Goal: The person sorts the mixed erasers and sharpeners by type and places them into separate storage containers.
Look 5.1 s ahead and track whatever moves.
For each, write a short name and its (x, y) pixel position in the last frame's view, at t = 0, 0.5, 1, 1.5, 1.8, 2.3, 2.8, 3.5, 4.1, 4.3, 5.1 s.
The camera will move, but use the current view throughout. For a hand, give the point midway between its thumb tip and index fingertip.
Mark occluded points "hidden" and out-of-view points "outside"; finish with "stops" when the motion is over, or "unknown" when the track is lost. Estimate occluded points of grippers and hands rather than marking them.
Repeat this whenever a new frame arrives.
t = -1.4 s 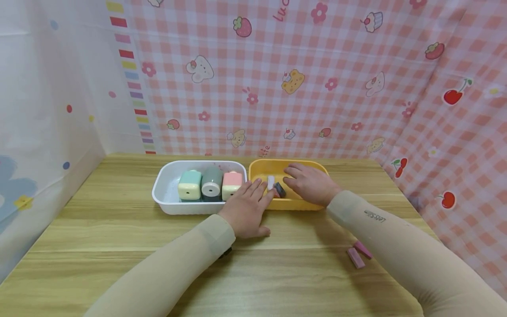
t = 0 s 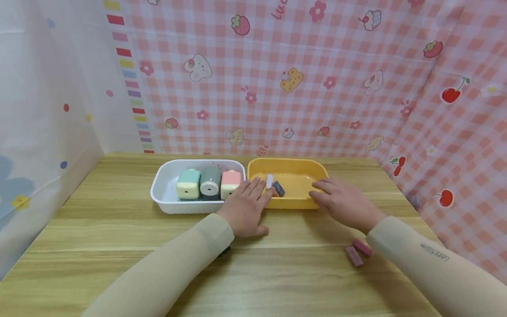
right hand: (308, 198) (323, 225) (345, 254) (347, 258) (349, 257) (348, 257) (351, 255) (339, 246) (316, 220) (311, 213) (299, 197)

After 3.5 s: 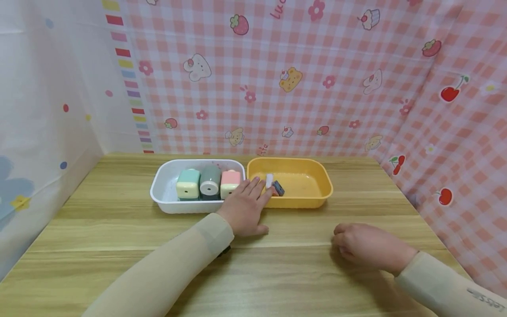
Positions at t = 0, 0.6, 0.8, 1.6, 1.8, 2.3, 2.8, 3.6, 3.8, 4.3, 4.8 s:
right hand: (338, 244) (315, 219) (311, 213) (299, 197) (297, 193) (292, 187) (288, 184) (283, 182) stops

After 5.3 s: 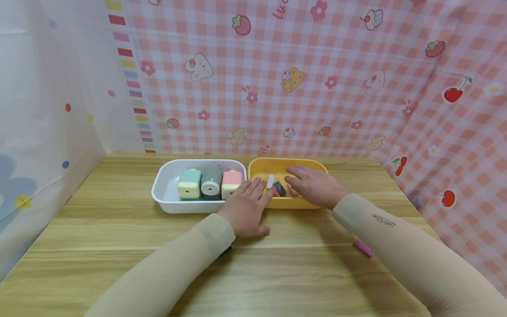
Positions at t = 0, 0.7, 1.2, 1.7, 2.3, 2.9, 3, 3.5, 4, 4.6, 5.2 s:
magenta eraser: (363, 247) (363, 247) hidden hidden (363, 250) (359, 247) (358, 247) (348, 239) (344, 236) (330, 210) (316, 195)
right hand: (288, 182) (314, 197) (341, 233) (354, 249) (353, 246) (350, 248) (349, 248) (341, 245) (337, 242) (322, 220) (309, 204)

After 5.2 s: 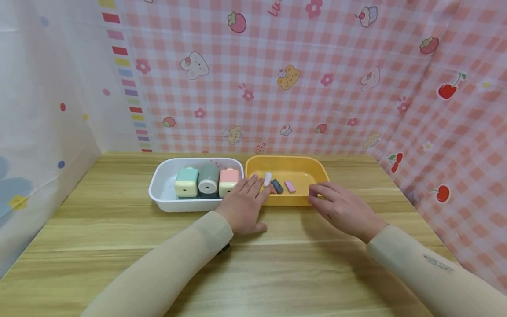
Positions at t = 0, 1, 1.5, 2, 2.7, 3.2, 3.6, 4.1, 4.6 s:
magenta eraser: (313, 192) (302, 179) (297, 176) (294, 172) (289, 169) (289, 169) (288, 170) (288, 170) (283, 187)
right hand: (306, 201) (294, 189) (290, 186) (286, 182) (282, 179) stops

